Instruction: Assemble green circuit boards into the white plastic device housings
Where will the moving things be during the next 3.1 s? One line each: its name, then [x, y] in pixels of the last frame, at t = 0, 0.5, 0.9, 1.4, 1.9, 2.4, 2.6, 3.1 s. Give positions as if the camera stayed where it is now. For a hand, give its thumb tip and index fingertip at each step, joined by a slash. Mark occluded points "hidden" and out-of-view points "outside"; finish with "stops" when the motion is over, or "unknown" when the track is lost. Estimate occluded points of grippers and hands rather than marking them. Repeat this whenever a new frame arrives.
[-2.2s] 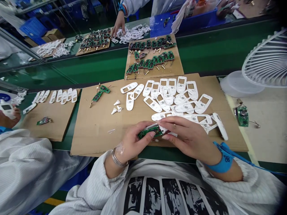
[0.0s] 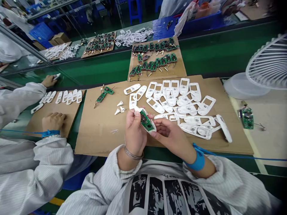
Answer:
white plastic housing with green circuit board: [146, 121] [151, 120] [146, 114] [150, 112] hidden hidden hidden hidden
left hand: [140, 108]/[141, 111] [146, 113]/[146, 114] [150, 116]/[143, 106] [151, 115]/[150, 108] [154, 124]/[154, 124] [159, 126]/[158, 128] [160, 129]/[159, 130] [160, 129]/[160, 124]
right hand: [150, 132]/[151, 125] [150, 128]/[155, 127] [153, 126]/[153, 127] [147, 136]/[138, 130] [144, 141]/[145, 136] [145, 134]/[145, 134] [143, 143]/[144, 137] [151, 136]/[148, 140]

